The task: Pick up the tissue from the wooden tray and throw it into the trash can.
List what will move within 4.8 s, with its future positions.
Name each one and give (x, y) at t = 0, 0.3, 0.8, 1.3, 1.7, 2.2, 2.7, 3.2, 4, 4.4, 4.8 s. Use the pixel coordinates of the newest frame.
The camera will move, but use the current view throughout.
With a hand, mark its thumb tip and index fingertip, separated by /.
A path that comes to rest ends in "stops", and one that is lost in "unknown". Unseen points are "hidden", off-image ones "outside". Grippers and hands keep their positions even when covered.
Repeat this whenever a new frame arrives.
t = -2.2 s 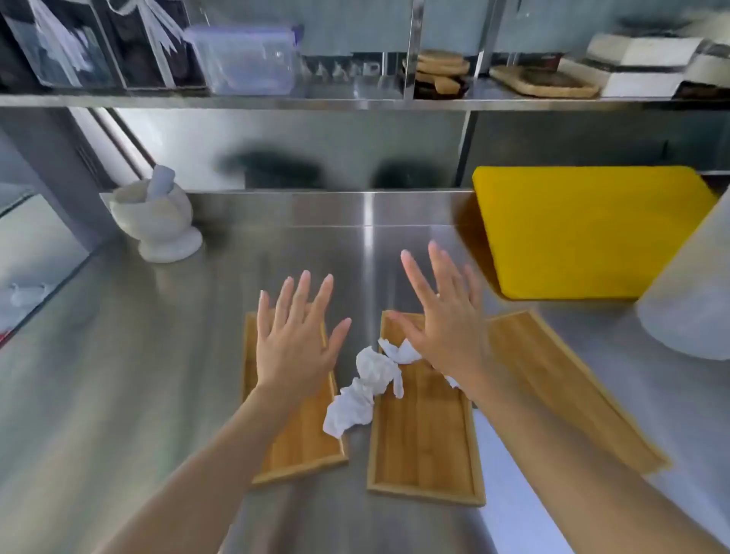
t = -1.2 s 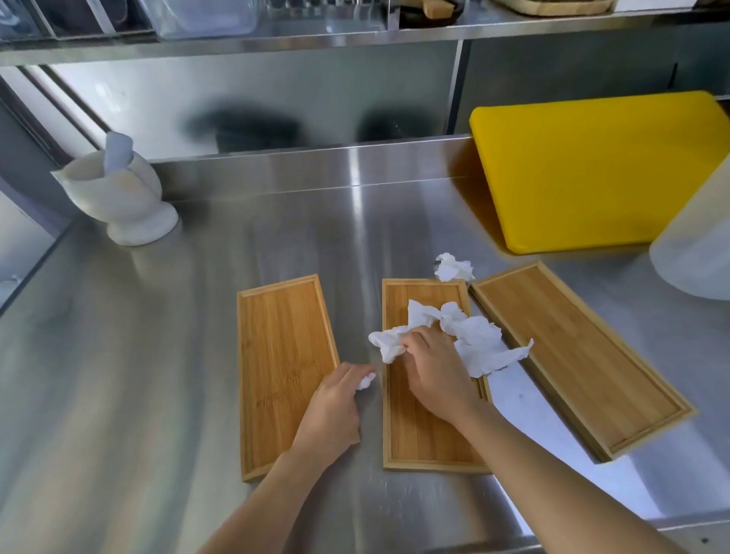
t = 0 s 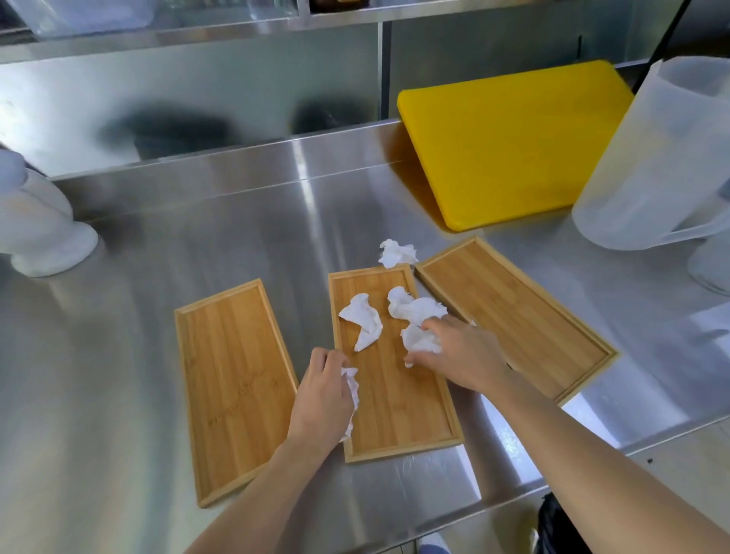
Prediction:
crumpled white tissue: (350, 394) (352, 360) (315, 366) (307, 313) (348, 275) hidden hidden hidden hidden hidden hidden
crumpled white tissue: (363, 319) (363, 319) (365, 309) (359, 275) hidden hidden hidden hidden hidden hidden hidden
crumpled white tissue: (414, 306) (414, 306) (414, 306) (408, 276) (485, 267) (498, 266) (623, 339) outside outside outside outside
crumpled white tissue: (421, 339) (427, 350) (457, 294) hidden hidden hidden hidden hidden hidden hidden hidden
crumpled white tissue: (397, 254) (397, 254) (397, 254) (397, 254) (408, 249) (417, 242) (497, 323) (642, 471) outside (604, 541) outside
left hand: (341, 371)/(347, 359) (333, 347)/(350, 325) (374, 324)/(365, 305) (368, 265)/(351, 259) (416, 251)/(394, 237) (410, 242)/(405, 256) (487, 323)/(474, 334) (635, 467)/(613, 466) outside outside outside/(641, 532)
right hand: (405, 354)/(419, 323) (420, 351)/(422, 346) (446, 299)/(445, 295) (411, 294)/(414, 290) (482, 288)/(483, 285) (484, 282)/(485, 278) (592, 347)/(596, 355) outside outside outside outside

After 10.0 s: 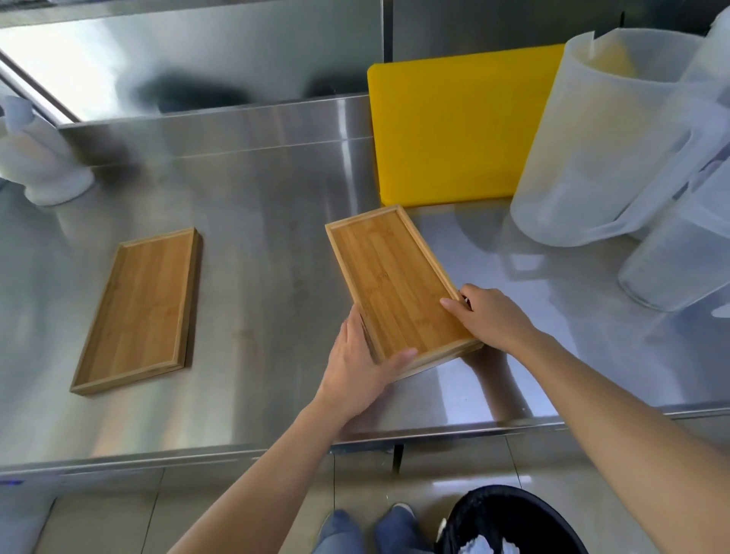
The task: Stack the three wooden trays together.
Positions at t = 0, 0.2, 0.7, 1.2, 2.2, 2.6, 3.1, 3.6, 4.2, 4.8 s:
rectangular wooden tray: (141, 308) (141, 308) (141, 308) (141, 308) (141, 313) (171, 297) (326, 248) (390, 264) (394, 269) (394, 272)
rectangular wooden tray: (399, 287) (399, 287) (393, 282) (409, 351) stops
rectangular wooden tray: (431, 362) (431, 362) (413, 362) stops
left hand: (418, 344)/(370, 298) (420, 372)/(369, 304) (394, 361)/(357, 303) (242, 318)/(223, 289) (90, 338)/(87, 337) (137, 321)/(132, 317) (289, 270)/(289, 275) (359, 283)/(350, 294) (388, 324)/(341, 273) (405, 358)/(342, 292)
right hand: (442, 298)/(464, 315) (445, 298)/(464, 318) (433, 297)/(454, 317) (322, 261)/(334, 253) (139, 325)/(184, 303) (200, 293)/(207, 299) (378, 254)/(384, 255) (446, 268)/(451, 282) (423, 295)/(439, 271) (416, 351)/(445, 272)

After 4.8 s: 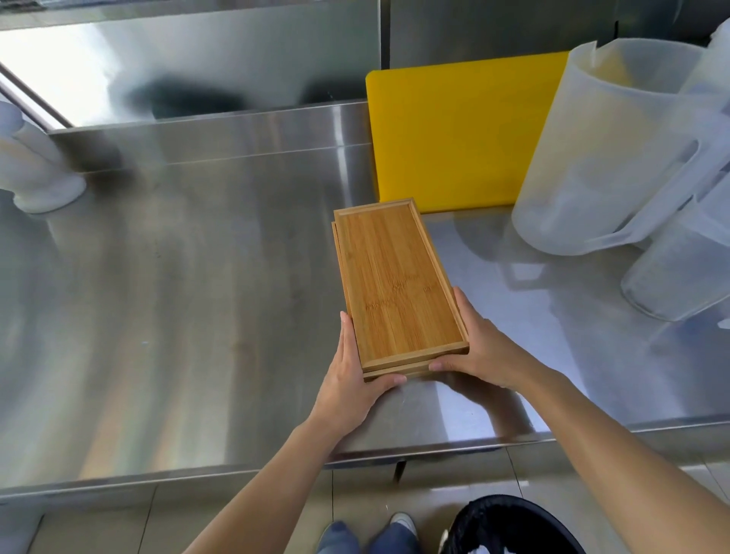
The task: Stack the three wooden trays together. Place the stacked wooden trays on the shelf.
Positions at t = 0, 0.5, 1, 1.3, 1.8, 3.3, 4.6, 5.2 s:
rectangular wooden tray: (397, 282) (397, 282) (396, 278) (390, 279) (391, 283) (390, 283) (383, 278) (268, 63)
rectangular wooden tray: (413, 366) (413, 366) (413, 366) (413, 366) (413, 368) (404, 367) (397, 362) (305, 183)
rectangular wooden tray: (415, 374) (415, 374) (415, 374) (415, 374) (415, 375) (406, 375) (398, 372) (315, 206)
left hand: (409, 372)/(344, 304) (412, 368)/(349, 303) (392, 349)/(348, 304) (384, 351)/(343, 307) (388, 366)/(352, 311) (359, 299)/(353, 323) (340, 300)/(344, 301) (228, 108)/(253, 125)
right hand: (421, 364)/(448, 282) (426, 347)/(455, 283) (425, 341)/(451, 280) (423, 348)/(451, 282) (425, 360)/(450, 291) (438, 296)/(429, 311) (439, 294)/(427, 296) (345, 86)/(332, 97)

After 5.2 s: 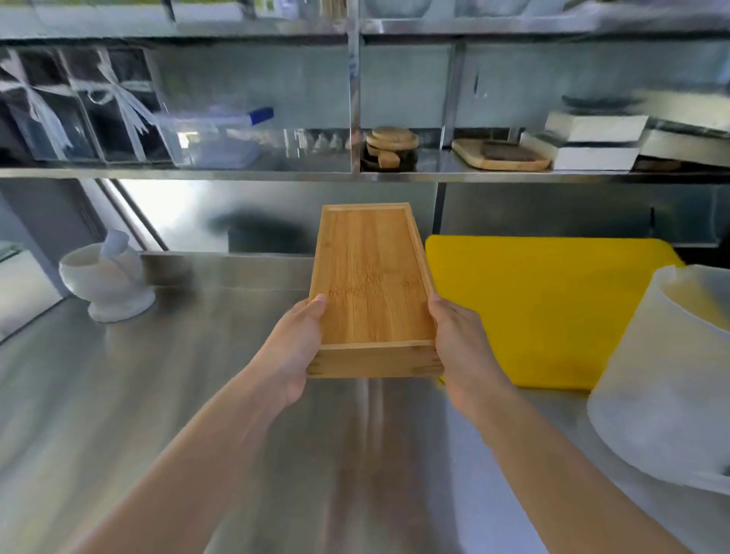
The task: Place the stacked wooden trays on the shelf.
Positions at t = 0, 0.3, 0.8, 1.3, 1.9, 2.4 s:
rectangular wooden tray: (371, 274) (302, 187) (297, 154) (298, 148) (300, 145) (302, 140)
rectangular wooden tray: (374, 361) (299, 248) (292, 185) (293, 171) (296, 168) (297, 159)
rectangular wooden tray: (374, 372) (298, 256) (291, 192) (292, 177) (295, 175) (296, 166)
left hand: (318, 293)/(334, 302) (257, 194)/(271, 189) (269, 155)/(274, 159) (273, 155)/(285, 164) (278, 176)/(276, 169) (279, 165)/(278, 163)
right hand: (433, 288)/(415, 289) (353, 198)/(346, 204) (329, 155)/(331, 162) (326, 142)/(324, 151) (319, 175)/(329, 178) (319, 166)/(332, 170)

